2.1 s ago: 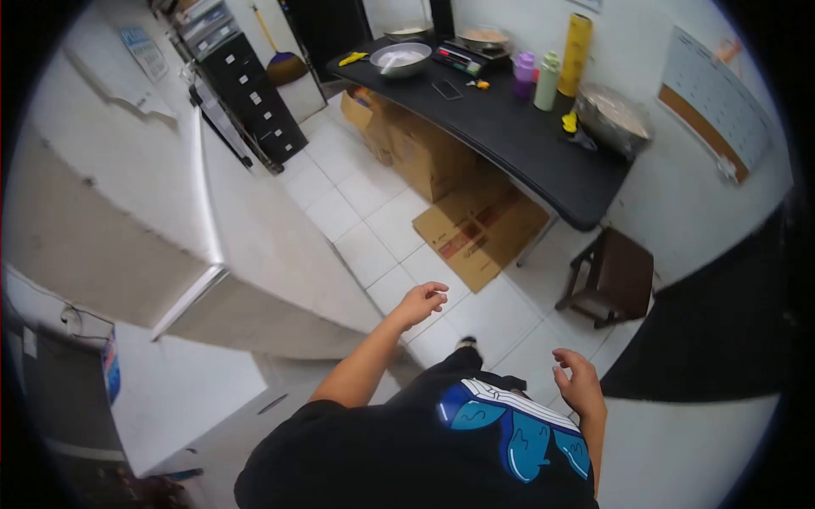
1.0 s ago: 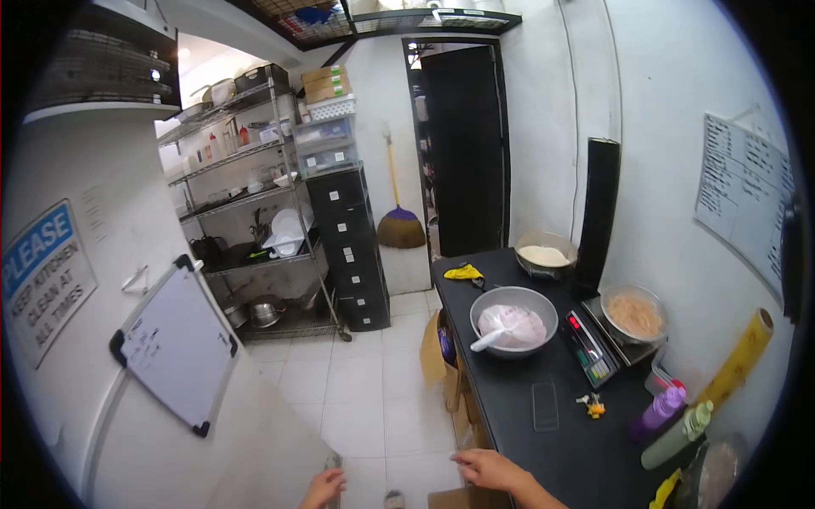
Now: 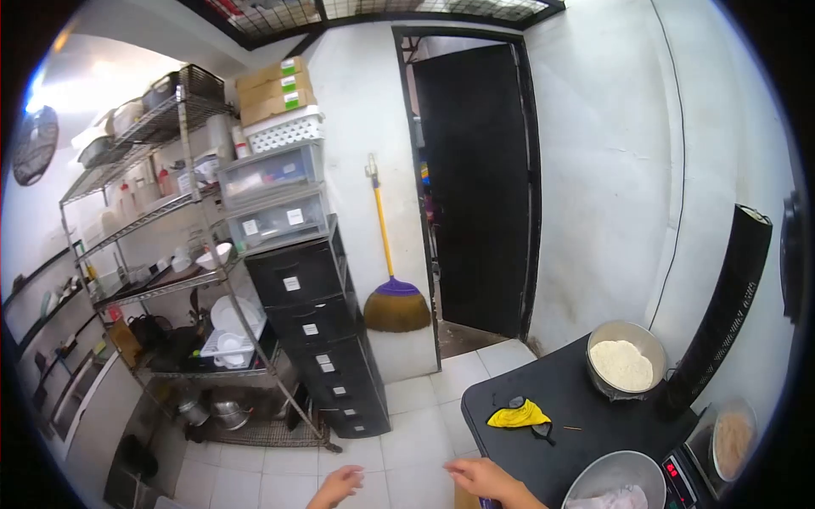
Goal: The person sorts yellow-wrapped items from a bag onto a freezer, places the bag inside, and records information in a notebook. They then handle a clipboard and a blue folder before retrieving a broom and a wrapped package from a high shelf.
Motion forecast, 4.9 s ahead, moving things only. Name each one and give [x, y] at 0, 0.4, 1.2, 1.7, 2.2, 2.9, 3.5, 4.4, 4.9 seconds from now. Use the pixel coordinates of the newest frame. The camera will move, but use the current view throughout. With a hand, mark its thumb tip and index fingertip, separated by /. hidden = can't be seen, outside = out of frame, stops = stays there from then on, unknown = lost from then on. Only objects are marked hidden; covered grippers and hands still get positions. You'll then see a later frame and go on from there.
white plastic stool: hidden [535, 367] [535, 367] [535, 368] [457, 394] [417, 431] stops
left hand: [360, 476]/[361, 471] [371, 396]/[374, 395] [490, 384]/[489, 391] [522, 389]/[520, 400] [432, 412]/[429, 414] [389, 442]/[379, 442] [320, 254]/[327, 241] [306, 273]/[307, 265] [327, 242]/[330, 236]
right hand: [454, 476]/[448, 466] [458, 404]/[458, 396] [494, 393]/[502, 384] [494, 394]/[502, 390] [493, 392]/[500, 383] [493, 391]/[500, 383] [500, 397]/[508, 389] [499, 394]/[507, 387] [521, 291]/[526, 289]

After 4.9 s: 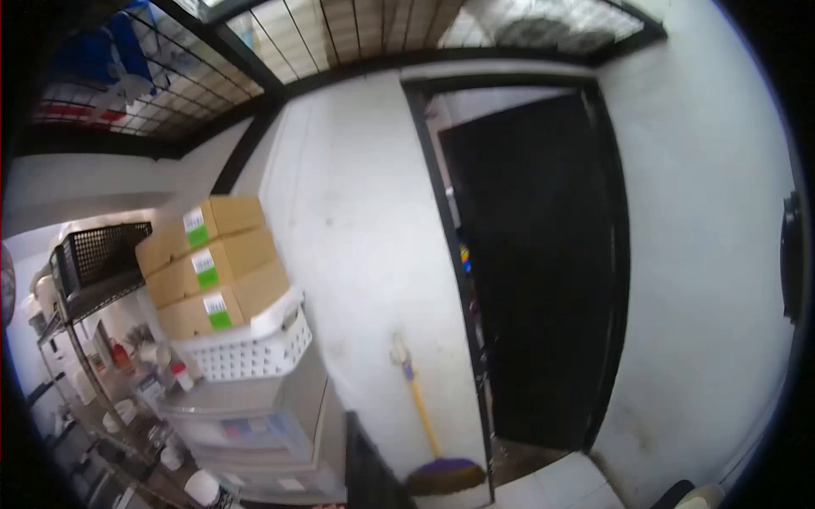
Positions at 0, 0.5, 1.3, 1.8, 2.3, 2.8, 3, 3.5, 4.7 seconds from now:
broom with yellow handle: [433, 443] [433, 443] [433, 443] [433, 443] [433, 443] [433, 443] [433, 443] [434, 430] [691, 75]
left hand: outside [407, 502]/[416, 484] outside unknown
right hand: outside/[612, 504] [639, 114]/[628, 96] outside unknown

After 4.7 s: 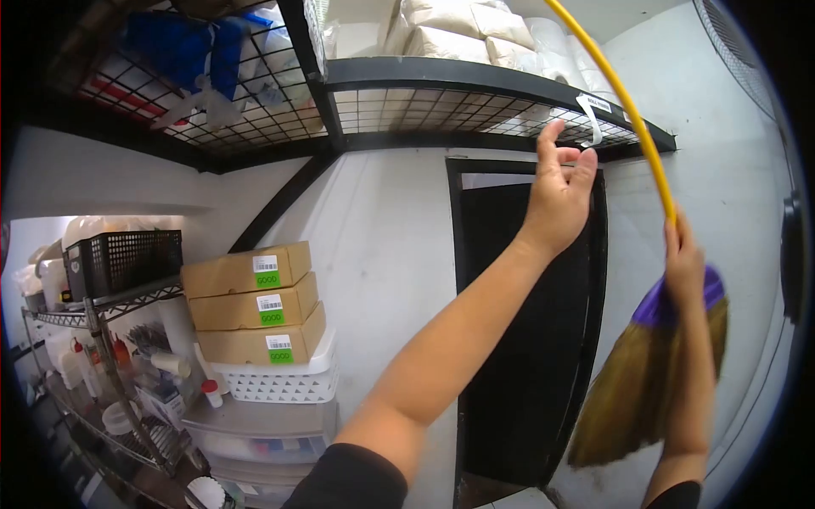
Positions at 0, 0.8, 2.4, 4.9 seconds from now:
broom with yellow handle: [670, 216] [674, 23] [631, 119] [630, 334]
left hand: [594, 152]/[562, 126] [482, 205]/[459, 175] [400, 147]/[392, 115] [459, 216]/[402, 152]
right hand: [671, 226]/[676, 208] [640, 5]/outside [608, 105]/[614, 85] [604, 329]/[609, 310]

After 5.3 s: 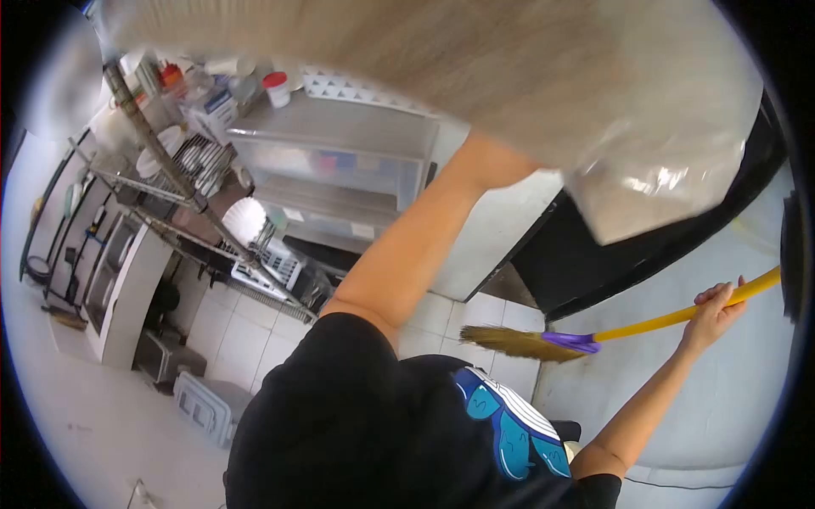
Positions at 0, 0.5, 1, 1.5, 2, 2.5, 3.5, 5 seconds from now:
broom with yellow handle: [630, 331] [546, 283] [521, 315] [546, 305] [519, 235] [511, 207] [513, 204] [469, 243]
plastic-wrapped beige package: [535, 89] [578, 368] [552, 377] [550, 387] [538, 409] [527, 416] stops
left hand: [564, 198]/[551, 116] [510, 378]/[552, 332] [506, 277]/[516, 284] [592, 237]/[596, 243] [552, 136]/[552, 134] [537, 123]/[532, 121] [534, 121]/[527, 122] [494, 237]/[492, 230]
right hand: [726, 283]/[736, 272] [563, 243]/[565, 236] [557, 281]/[546, 273] [551, 297]/[564, 281] [520, 357]/[526, 339] [514, 371]/[520, 359] [520, 368]/[519, 363] [526, 372]/[504, 386]

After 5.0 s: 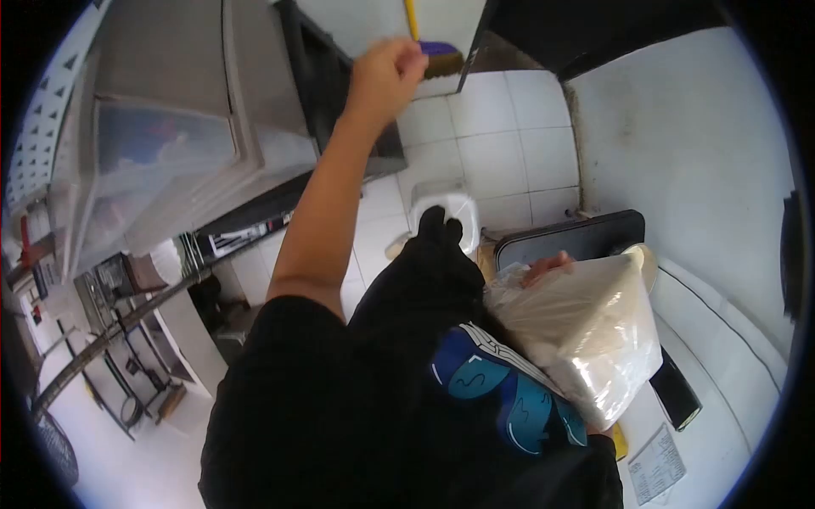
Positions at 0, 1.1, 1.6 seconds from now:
plastic-wrapped beige package: [579, 333] [557, 266] [480, 372]
left hand: [422, 62]/[412, 50] [378, 176]/[383, 164] [392, 184]/[381, 157]
right hand: [562, 251]/[535, 284] [609, 234]/[593, 239] [517, 395]/[507, 386]

